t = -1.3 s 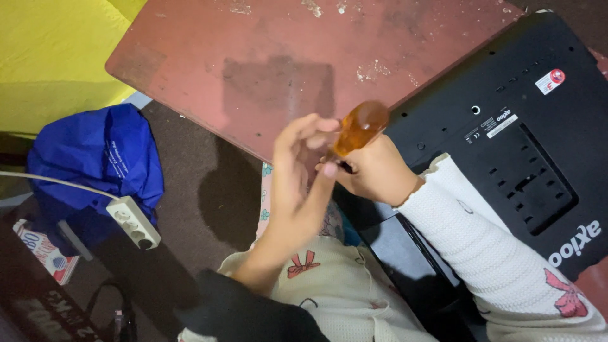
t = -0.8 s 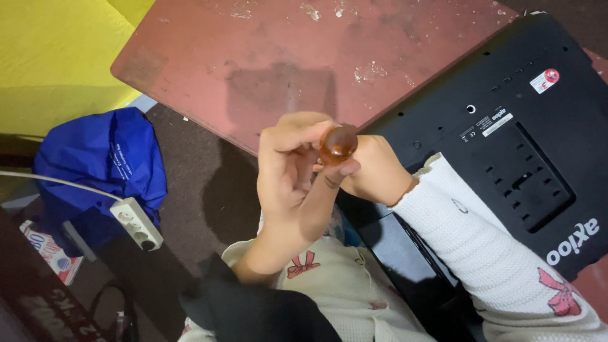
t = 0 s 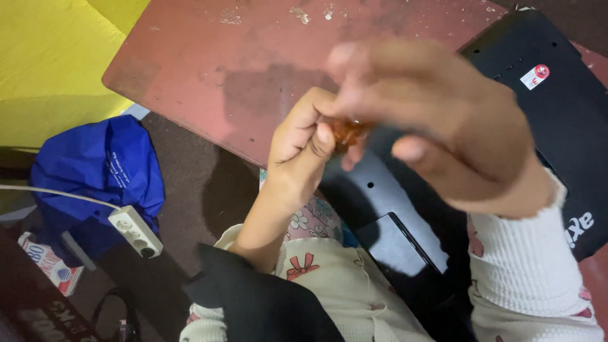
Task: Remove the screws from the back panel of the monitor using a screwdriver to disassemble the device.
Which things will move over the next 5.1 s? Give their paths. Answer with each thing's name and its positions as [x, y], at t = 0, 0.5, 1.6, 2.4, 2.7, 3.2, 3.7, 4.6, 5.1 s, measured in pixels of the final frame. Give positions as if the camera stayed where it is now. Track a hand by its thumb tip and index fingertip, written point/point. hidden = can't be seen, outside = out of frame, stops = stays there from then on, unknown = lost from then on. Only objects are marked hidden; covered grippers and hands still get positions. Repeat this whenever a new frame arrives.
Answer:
screwdriver with amber handle: [344, 134] [347, 148] [344, 140] [337, 151] [335, 145] [327, 134] [330, 125] [342, 122] [346, 123]
left hand: [329, 129]/[341, 129] [331, 136]/[355, 124] [330, 158]/[345, 144] [319, 155]/[346, 143] [324, 166]/[331, 126] [337, 161]/[336, 122] [322, 153]/[336, 131] [327, 148]/[342, 145] [327, 149]/[339, 152]
right hand: [378, 125]/[349, 84] [358, 111]/[334, 131] [350, 156]/[335, 93] [378, 119]/[340, 127] [351, 128]/[342, 116] [340, 142]/[336, 94] [321, 146]/[351, 89] [349, 128]/[342, 78] [368, 112]/[344, 94]

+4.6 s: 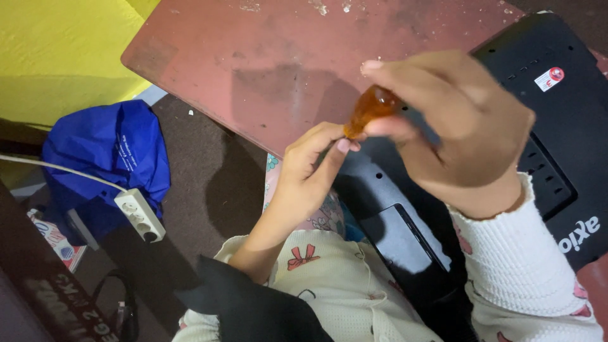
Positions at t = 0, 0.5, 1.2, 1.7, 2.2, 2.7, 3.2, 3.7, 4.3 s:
screwdriver with amber handle: [366, 115] [370, 115] [367, 125] [359, 126] [365, 121] [369, 135] [354, 134] [365, 125] [375, 129]
left hand: [346, 141]/[360, 139] [346, 142]/[357, 146] [346, 146]/[347, 148] [341, 146]/[347, 151] [343, 147]/[337, 148] [341, 148]/[343, 156] stops
right hand: [377, 118]/[372, 70] [399, 102]/[375, 84] [408, 114]/[364, 96] [393, 123]/[350, 87] [350, 142]/[367, 75] [361, 152]/[352, 106] [403, 109]/[349, 109] [351, 149]/[379, 90] [355, 154]/[390, 101]

